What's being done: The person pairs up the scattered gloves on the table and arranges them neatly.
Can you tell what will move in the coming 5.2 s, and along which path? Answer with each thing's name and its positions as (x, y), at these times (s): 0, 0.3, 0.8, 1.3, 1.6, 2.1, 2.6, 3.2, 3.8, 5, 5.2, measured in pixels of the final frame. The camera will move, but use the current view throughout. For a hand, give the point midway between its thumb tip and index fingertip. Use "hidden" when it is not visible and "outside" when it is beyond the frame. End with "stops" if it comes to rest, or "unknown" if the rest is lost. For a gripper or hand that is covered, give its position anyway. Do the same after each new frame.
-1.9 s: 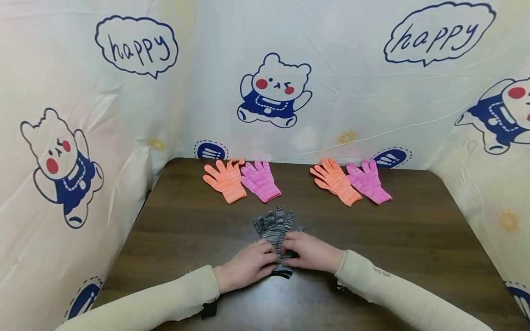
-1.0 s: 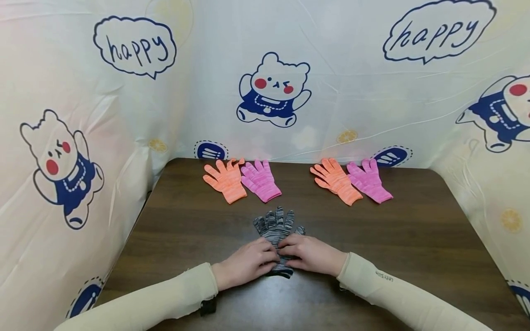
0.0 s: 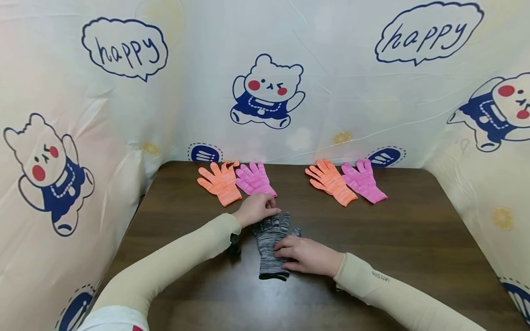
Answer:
left hand: (269, 211) (269, 210) (269, 208) (271, 210) (272, 212) (270, 210) (269, 210) (271, 217) (259, 210) stops

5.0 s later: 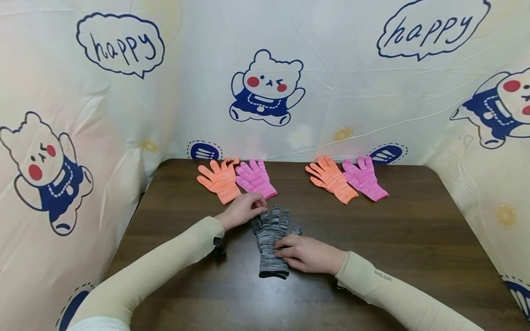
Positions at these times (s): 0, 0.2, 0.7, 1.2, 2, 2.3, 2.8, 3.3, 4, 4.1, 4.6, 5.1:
left hand: (258, 210) (259, 207) (261, 208) (260, 210) (259, 211) (260, 212) (258, 210) (261, 221) (251, 217) (249, 221) stops

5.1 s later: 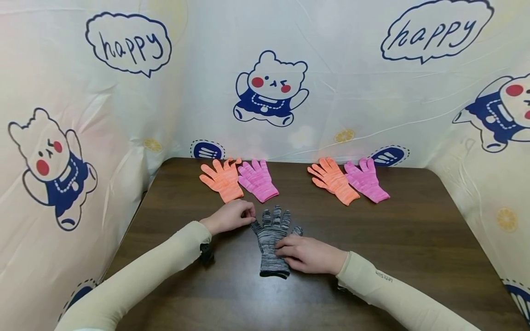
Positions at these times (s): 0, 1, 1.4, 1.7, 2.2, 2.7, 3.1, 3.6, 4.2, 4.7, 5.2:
pair of gray striped gloves: (275, 240) (275, 241) (276, 241) (276, 241) (275, 242) (265, 245) (254, 248) (239, 248) (221, 246) (212, 245) (213, 245)
left hand: (247, 220) (263, 230) (273, 249) (277, 255) (275, 257) (263, 261) (253, 263) (236, 262) (217, 259) (208, 259) (209, 254)
right hand: (272, 258) (281, 250) (289, 247) (297, 244) (302, 244) (300, 244) (299, 243) (299, 241) (299, 240) (298, 238) (289, 232)

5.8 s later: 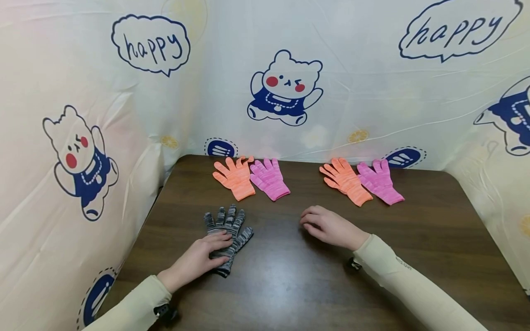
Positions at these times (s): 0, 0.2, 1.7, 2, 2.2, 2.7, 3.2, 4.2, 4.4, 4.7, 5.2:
orange glove: (237, 178) (237, 178) hidden hidden hidden hidden (239, 182) (266, 193) (274, 200) (285, 209) (297, 229)

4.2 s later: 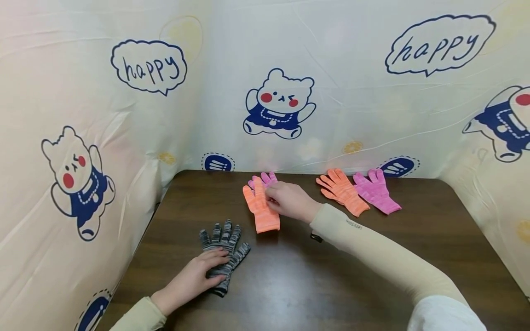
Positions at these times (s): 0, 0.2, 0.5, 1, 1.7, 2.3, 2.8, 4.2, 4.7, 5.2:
orange glove: (264, 207) (272, 213) (283, 222) (296, 243) (297, 257) stops
left hand: (220, 269) (220, 268) (221, 267) (221, 267) (221, 266) (221, 266) (221, 265) (238, 264) (274, 267) (288, 270)
right hand: (260, 204) (269, 210) (281, 221) (295, 242) (295, 259) (293, 259) (298, 258) (301, 256) stops

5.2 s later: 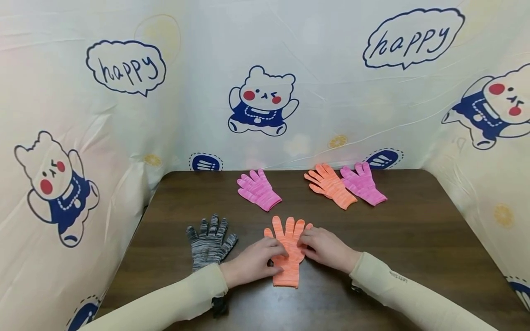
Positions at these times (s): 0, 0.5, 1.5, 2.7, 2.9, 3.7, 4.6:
right hand: (292, 252) (292, 251) (292, 251) (292, 252) (292, 251) (312, 215) (325, 189)

